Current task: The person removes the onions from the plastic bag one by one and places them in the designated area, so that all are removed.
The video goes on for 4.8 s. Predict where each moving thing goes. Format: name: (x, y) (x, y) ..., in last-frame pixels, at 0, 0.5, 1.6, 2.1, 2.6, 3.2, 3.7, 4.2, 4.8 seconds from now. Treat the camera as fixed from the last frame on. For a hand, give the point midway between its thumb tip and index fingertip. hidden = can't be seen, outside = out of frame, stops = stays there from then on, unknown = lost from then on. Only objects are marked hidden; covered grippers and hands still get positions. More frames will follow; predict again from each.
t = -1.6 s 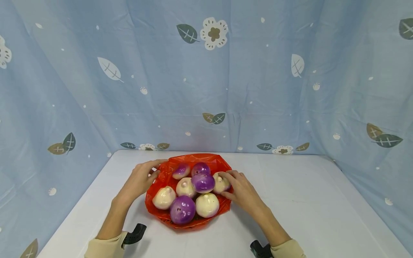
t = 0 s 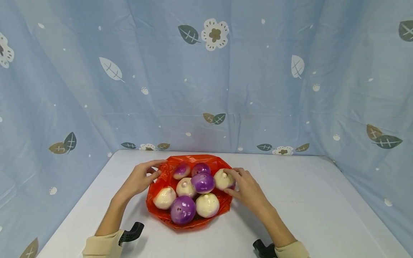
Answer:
cream-white onion with purple base: (225, 179) (227, 179) (235, 175) (244, 172) (249, 173) (250, 176) stops
right hand: (223, 183) (226, 183) (236, 179) (245, 175) (250, 175) (252, 177) stops

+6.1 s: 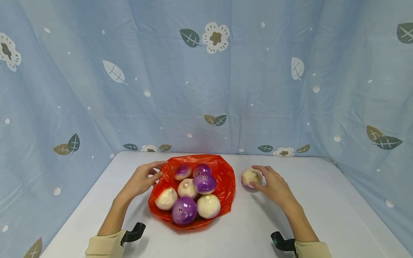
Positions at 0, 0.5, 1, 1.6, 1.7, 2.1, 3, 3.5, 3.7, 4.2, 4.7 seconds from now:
right hand: (252, 177) (241, 177) (228, 184) (216, 188) (214, 189) (211, 189) (203, 187) stops

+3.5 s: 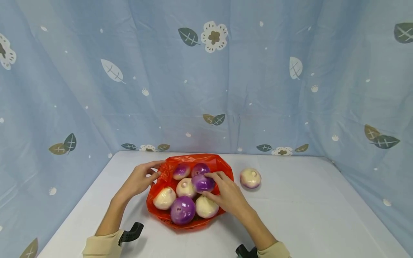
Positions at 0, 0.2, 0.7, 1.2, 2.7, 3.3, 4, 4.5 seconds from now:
flattened purple onion: (203, 183) (203, 183) (204, 183) (206, 182) (217, 179) (229, 174) (241, 171) (246, 169)
right hand: (202, 186) (202, 186) (203, 187) (205, 185) (218, 183) (232, 178) (242, 175) (248, 173)

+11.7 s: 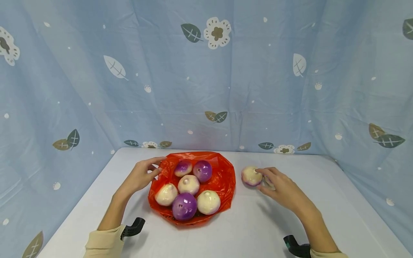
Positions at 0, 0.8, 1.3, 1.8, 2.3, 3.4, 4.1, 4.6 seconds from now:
right hand: (257, 181) (246, 186) (238, 190) (233, 194) (227, 198) (212, 201) (207, 205) (207, 206)

